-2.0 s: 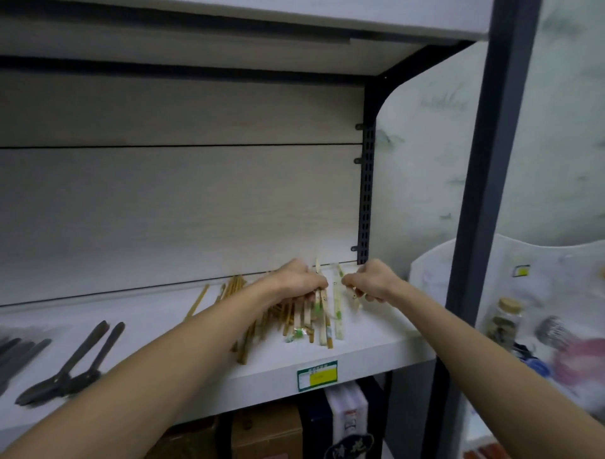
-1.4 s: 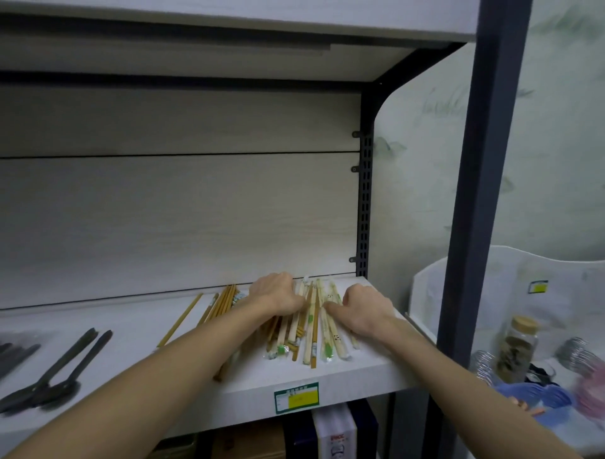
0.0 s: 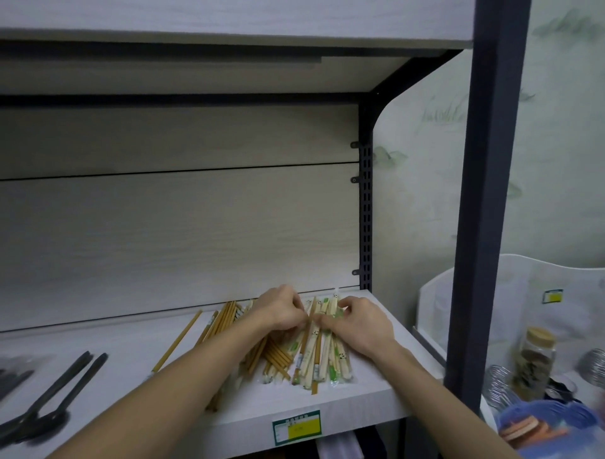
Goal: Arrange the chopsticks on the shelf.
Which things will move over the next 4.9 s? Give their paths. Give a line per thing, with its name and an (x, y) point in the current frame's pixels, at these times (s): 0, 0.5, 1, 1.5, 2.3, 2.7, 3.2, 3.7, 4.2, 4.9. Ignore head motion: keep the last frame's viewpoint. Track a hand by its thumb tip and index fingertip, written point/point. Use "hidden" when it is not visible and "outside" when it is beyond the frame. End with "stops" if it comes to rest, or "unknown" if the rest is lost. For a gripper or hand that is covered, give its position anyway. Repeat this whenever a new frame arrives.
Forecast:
bunch of brown bamboo chopsticks: (265, 348) (262, 346) (264, 349) (262, 349) (257, 344) (231, 332) (226, 334) (191, 345) stops
left hand: (308, 314)/(305, 317) (305, 323)/(297, 321) (303, 314)/(300, 317) (309, 331)/(296, 324) (321, 330)/(304, 329) (324, 325)/(310, 308) (295, 317)/(293, 306) (327, 302)/(318, 321) (317, 323)/(296, 330) (299, 313)/(300, 314)
right hand: (314, 313)/(338, 303) (318, 317)/(330, 302) (317, 319)/(328, 303) (319, 319)/(329, 304) (319, 315)/(328, 306) (321, 314)/(330, 306) (324, 317)/(329, 309) (334, 306)/(330, 311) (321, 320)/(328, 308) (309, 310)/(322, 305)

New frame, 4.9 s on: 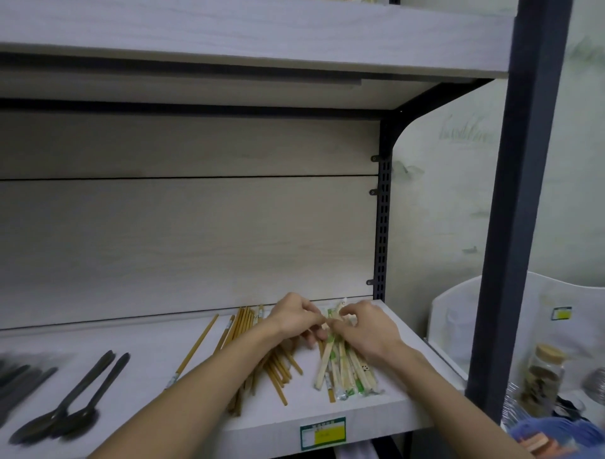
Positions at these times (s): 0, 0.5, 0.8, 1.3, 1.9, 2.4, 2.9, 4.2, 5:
bunch of wrapped disposable chopsticks: (347, 355) (347, 356) (348, 357) (341, 361) (326, 354) stops
bunch of brown bamboo chopsticks: (260, 358) (260, 358) (244, 371) (237, 371) (233, 368) (222, 370) (209, 384) (199, 373) (174, 380)
left hand: (318, 320)/(319, 321) (311, 333)/(322, 325) (311, 325)/(315, 316) (294, 328)/(293, 333) (282, 331)/(273, 324) (277, 333)/(266, 325) (276, 335)/(265, 337) (248, 327)/(225, 334) (234, 330)/(228, 337)
right hand: (329, 317)/(340, 314) (336, 327)/(335, 315) (339, 327)/(338, 330) (326, 325)/(321, 327) (287, 333)/(307, 324) (295, 308)/(297, 322) (296, 314)/(292, 312) (250, 332)/(259, 334) (231, 346)/(246, 344)

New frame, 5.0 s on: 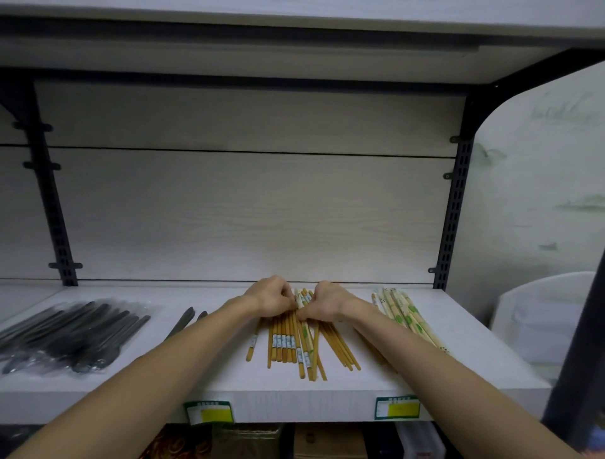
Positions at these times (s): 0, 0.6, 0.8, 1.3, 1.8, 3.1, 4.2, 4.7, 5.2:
bunch of wrapped disposable chopsticks: (408, 322) (421, 338) (421, 339) (416, 344) (411, 334) stops
bunch of brown bamboo chopsticks: (299, 333) (323, 334) (329, 334) (321, 333) (316, 333) (296, 331) (284, 332) (297, 333) (306, 334)
single brown bamboo chopstick: (256, 333) (256, 333) (256, 333) (256, 333) (256, 333) (241, 359) (217, 358) (225, 353) (236, 355)
left hand: (298, 302)/(293, 308) (353, 301)/(346, 298) (380, 319)/(373, 308) (353, 321)/(345, 299) (325, 310)/(312, 289) (265, 304)/(274, 304) (258, 306)/(270, 307) (258, 305)/(269, 299) (261, 305)/(271, 302)
right hand: (299, 316)/(314, 316) (391, 304)/(406, 311) (393, 314)/(409, 318) (371, 313)/(381, 312) (345, 301)/(351, 305) (296, 308)/(305, 312) (265, 309)/(286, 313) (278, 311)/(293, 313) (279, 306)/(291, 317)

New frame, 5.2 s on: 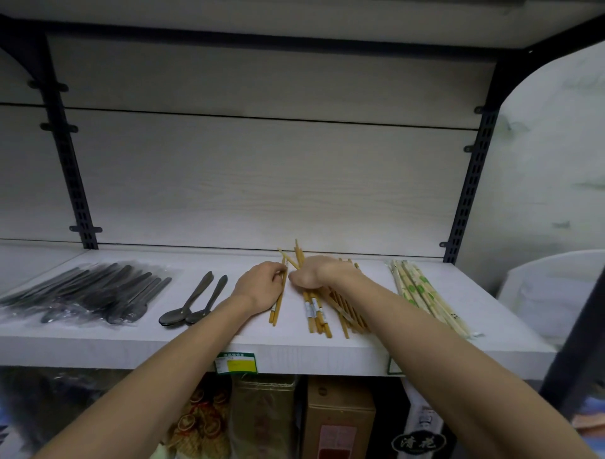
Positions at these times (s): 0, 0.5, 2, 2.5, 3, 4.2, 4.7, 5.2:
bunch of brown bamboo chopsticks: (321, 299) (353, 296) (323, 298) (326, 298) (336, 298) stops
single brown bamboo chopstick: (275, 303) (278, 301) (298, 270) (283, 266) hidden hidden hidden hidden
left hand: (277, 271)/(286, 269) (278, 271)/(287, 269) (290, 278)/(286, 266) (291, 244)/(288, 251) (314, 267)/(322, 265) (330, 280)/(320, 266) (327, 272)/(322, 267) (334, 288)/(323, 277)
right hand: (295, 272)/(307, 283) (329, 213)/(327, 226) (327, 294)/(307, 289) (338, 285)/(312, 287) (357, 273)/(337, 270) (332, 278)/(341, 267) (334, 275)/(338, 267) (341, 283)/(345, 283)

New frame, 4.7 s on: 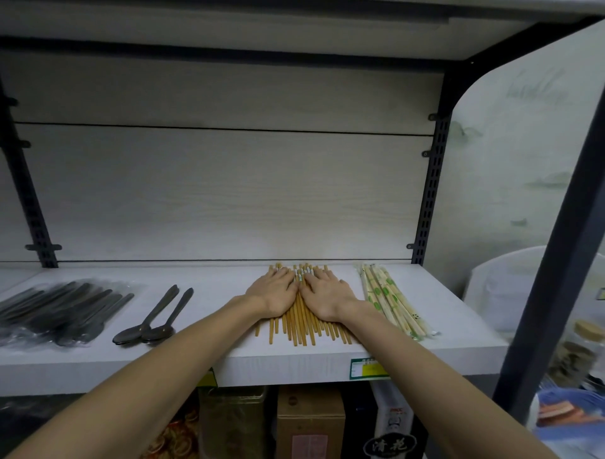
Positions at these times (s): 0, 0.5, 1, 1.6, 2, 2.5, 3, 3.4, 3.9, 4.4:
bunch of brown bamboo chopsticks: (302, 307) (303, 309) (304, 309) (305, 309) (306, 309) (312, 308) (315, 308) (316, 310) (316, 299) (316, 299)
left hand: (296, 279)/(292, 274) (301, 295)/(292, 284) (301, 284)/(300, 270) (305, 295)/(303, 278) (305, 296)/(305, 278) (315, 295)/(313, 277) (319, 293)/(317, 285) (364, 294)/(353, 274) (391, 304)/(381, 280) (398, 298)/(376, 298)
right hand: (301, 282)/(307, 273) (308, 290)/(314, 289) (308, 282)/(310, 272) (309, 290)/(308, 277) (311, 289)/(308, 282) (322, 290)/(318, 281) (329, 287)/(327, 284) (386, 280)/(391, 277) (390, 285)/(387, 283) (405, 288)/(395, 285)

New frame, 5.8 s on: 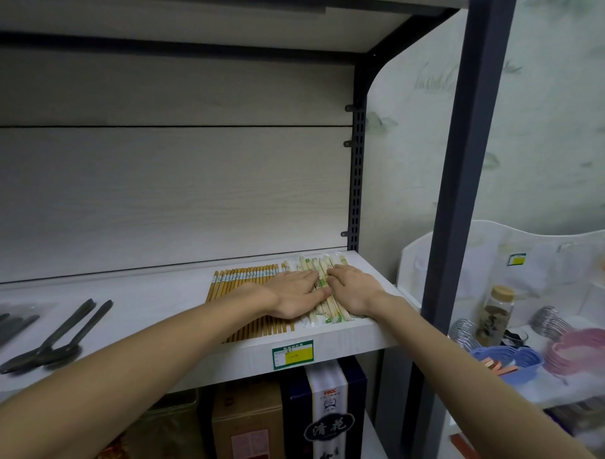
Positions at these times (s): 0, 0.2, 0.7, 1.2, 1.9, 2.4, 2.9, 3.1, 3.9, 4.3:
left hand: (331, 287)/(318, 269) (332, 290)/(324, 270) (329, 289)/(320, 270) (330, 290)/(320, 271) (332, 290)/(317, 274) (333, 287)/(314, 270) (331, 288)/(305, 270) (330, 287)/(307, 269) (323, 285)/(301, 291) (320, 285)/(305, 286)

